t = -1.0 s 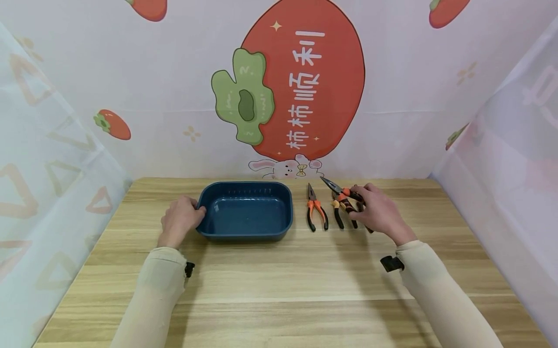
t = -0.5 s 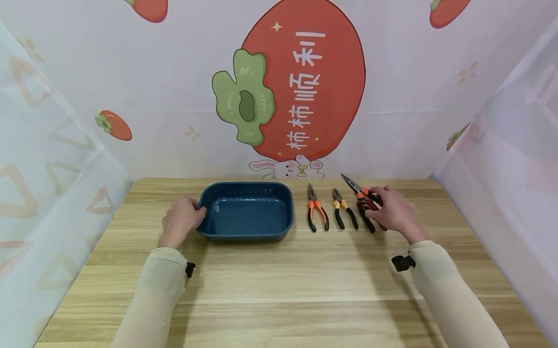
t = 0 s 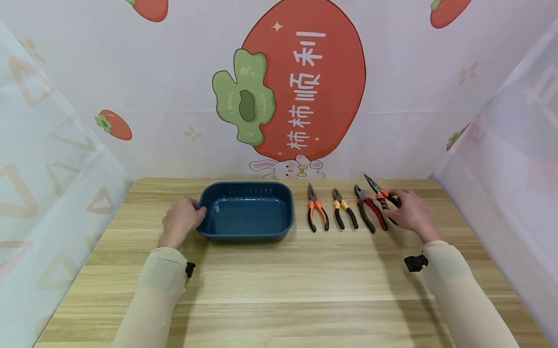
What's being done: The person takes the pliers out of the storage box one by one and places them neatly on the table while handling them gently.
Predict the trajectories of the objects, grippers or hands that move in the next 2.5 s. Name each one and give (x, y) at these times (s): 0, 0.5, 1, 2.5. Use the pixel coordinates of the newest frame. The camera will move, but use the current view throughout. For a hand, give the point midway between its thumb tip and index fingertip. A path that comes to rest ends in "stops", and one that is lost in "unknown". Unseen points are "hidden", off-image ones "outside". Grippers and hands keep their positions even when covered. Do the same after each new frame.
orange and black needle-nose pliers: (382, 194) (391, 199) (393, 203) (395, 205)
right hand: (383, 202) (391, 205) (395, 209) (398, 212)

